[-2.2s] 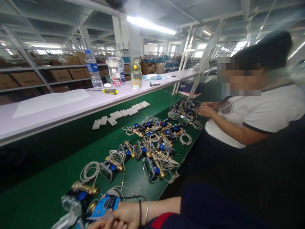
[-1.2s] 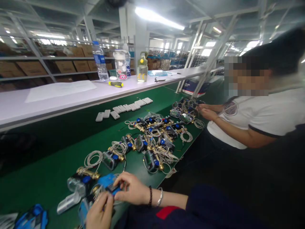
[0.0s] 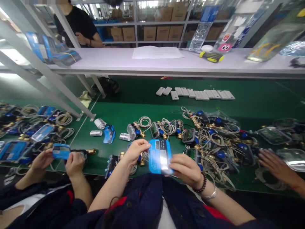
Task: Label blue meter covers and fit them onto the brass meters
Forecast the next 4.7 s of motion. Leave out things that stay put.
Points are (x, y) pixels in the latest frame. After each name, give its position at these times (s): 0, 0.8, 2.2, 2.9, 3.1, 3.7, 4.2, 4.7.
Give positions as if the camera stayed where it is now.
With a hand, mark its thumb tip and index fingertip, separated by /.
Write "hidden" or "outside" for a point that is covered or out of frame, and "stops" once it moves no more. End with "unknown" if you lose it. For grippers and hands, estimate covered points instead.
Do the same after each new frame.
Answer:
blue meter cover: (160, 156) (175, 136) (157, 144) (173, 139) (173, 141) (194, 142) (202, 154) (201, 153)
left hand: (151, 143)/(147, 146) (122, 135)/(121, 136) (155, 146)/(153, 152) (162, 136)/(159, 135) unknown
right hand: (170, 169)/(168, 162) (176, 143)/(179, 146) (166, 154)/(164, 148) (174, 158)/(179, 149) (176, 159)/(180, 148) (252, 152)/(238, 134) (255, 157)/(216, 132) (253, 158)/(214, 131)

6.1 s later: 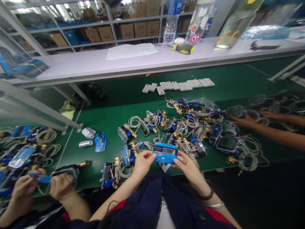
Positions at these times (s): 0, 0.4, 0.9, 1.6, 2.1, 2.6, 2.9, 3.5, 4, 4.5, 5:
blue meter cover: (165, 153) (208, 138) (175, 125) (185, 145) (185, 147) (177, 152) stops
brass meter with cable: (172, 140) (172, 140) (171, 141) (175, 153) stops
white cover backing sheet: (165, 167) (165, 167) (149, 181) hidden hidden hidden hidden hidden hidden hidden hidden
left hand: (156, 154)/(155, 156) (156, 163)/(155, 156) (146, 182)/(148, 177) (171, 155)/(163, 148) (167, 152)/(163, 147) (164, 153)/(162, 149) (165, 153)/(162, 149) (164, 152)/(162, 149) (164, 150)/(163, 148) (170, 155)/(163, 147) (176, 161)/(166, 146)
right hand: (173, 159)/(172, 151) (210, 147)/(210, 149) (175, 142)/(178, 130) (191, 160)/(188, 150) (193, 144)/(189, 142) (184, 148)/(183, 148) (183, 148)/(182, 148) (182, 149)/(181, 148) (182, 149)/(179, 145) (182, 149)/(177, 144) (180, 154)/(174, 143)

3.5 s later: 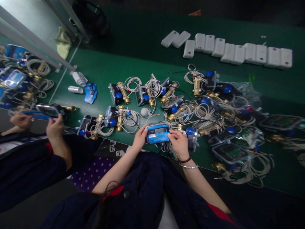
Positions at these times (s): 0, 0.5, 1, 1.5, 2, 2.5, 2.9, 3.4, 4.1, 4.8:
blue meter cover: (158, 134) (158, 134) (157, 132) (159, 134) (158, 133) (142, 139) (138, 139) (120, 131) (109, 126) (109, 126)
brass meter with cable: (156, 135) (158, 133) (157, 132) (159, 134) (158, 133) (144, 139) (139, 140) (125, 133) (115, 127) (115, 127)
brass meter with cable: (191, 137) (191, 137) (191, 137) (191, 137) (191, 137) (191, 137) (191, 137) (191, 137) (187, 130) (172, 135)
brass meter with blue cover: (88, 126) (88, 126) (88, 126) (88, 126) (88, 126) (88, 126) (88, 126) (86, 124) (74, 105) (76, 110)
left hand: (147, 129)/(148, 124) (148, 127)/(148, 124) (152, 134)/(148, 123) (155, 141)/(152, 123) (156, 132)/(152, 122) (132, 125)/(137, 128) (124, 133)/(130, 134) (91, 127)/(75, 126) (97, 116)/(87, 106) (149, 116)/(150, 116)
right hand: (168, 134)/(168, 132) (168, 134)/(167, 129) (167, 133)/(165, 127) (163, 137)/(164, 123) (160, 126)/(162, 124) (147, 144)/(152, 132) (143, 136)/(146, 127) (124, 124)/(127, 119) (183, 136)/(192, 127) (180, 140)/(176, 131)

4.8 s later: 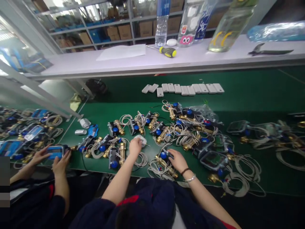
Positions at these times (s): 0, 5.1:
brass meter with cable: (165, 156) (168, 169)
curled white label strip: (142, 141) (135, 148)
left hand: (141, 141)/(142, 141) (161, 163)/(158, 162)
right hand: (170, 157)/(165, 150) (162, 163)/(164, 160)

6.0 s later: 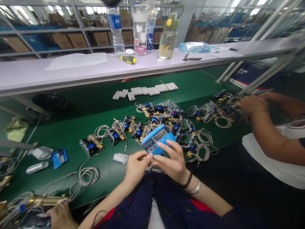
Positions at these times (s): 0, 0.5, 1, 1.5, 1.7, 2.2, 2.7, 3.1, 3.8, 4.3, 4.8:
blue meter cover: (159, 141) (157, 145) (159, 151) (160, 155) (161, 156) (161, 155) (163, 141) (166, 141) (168, 142) (167, 145) (170, 150)
brass meter with cable: (155, 162) (155, 162) (155, 162) (155, 162) (155, 162) (155, 162) (155, 162) (157, 153) (156, 149) (155, 156) (154, 158)
left hand: (151, 153)/(150, 155) (147, 151)/(130, 132) (149, 156)/(135, 135) (150, 160)/(136, 136) (150, 160)/(137, 136) (146, 157)/(147, 153) (143, 152)/(141, 143) (150, 146)/(151, 150) (149, 156)/(148, 149) (155, 158)/(150, 149) (149, 159)/(148, 152)
right hand: (155, 162)/(154, 157) (183, 136)/(157, 140) (183, 140)/(156, 144) (185, 140)/(157, 137) (185, 140)/(157, 138) (185, 145)/(157, 138) (171, 143)/(172, 146) (164, 151)/(166, 148) (162, 156)/(165, 151) (161, 162)/(166, 152) (176, 151)/(179, 148)

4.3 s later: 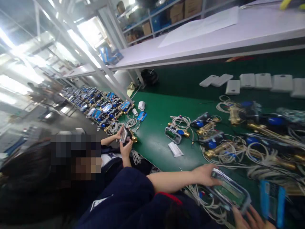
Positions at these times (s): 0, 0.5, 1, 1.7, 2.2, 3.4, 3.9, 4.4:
blue meter cover: (273, 200) (271, 210) (225, 191) (224, 190) (225, 190) (224, 188) (224, 187) (227, 185)
brass meter with cable: (230, 190) (227, 189) (236, 189) (236, 188) (236, 189) (246, 192) (246, 193) (247, 196)
left hand: (223, 187)/(219, 169) (212, 179)/(215, 170) (210, 171)/(213, 167) (210, 170)/(213, 168) (210, 170)/(213, 168) (213, 170)/(215, 169) (215, 185)/(217, 168) (216, 189)/(221, 169)
right hand: (233, 205)/(255, 202) outside (245, 204)/(242, 199) (242, 202)/(242, 199) (242, 202)/(241, 198) (244, 202)/(239, 196) (241, 200)/(241, 187) (234, 194)/(242, 185)

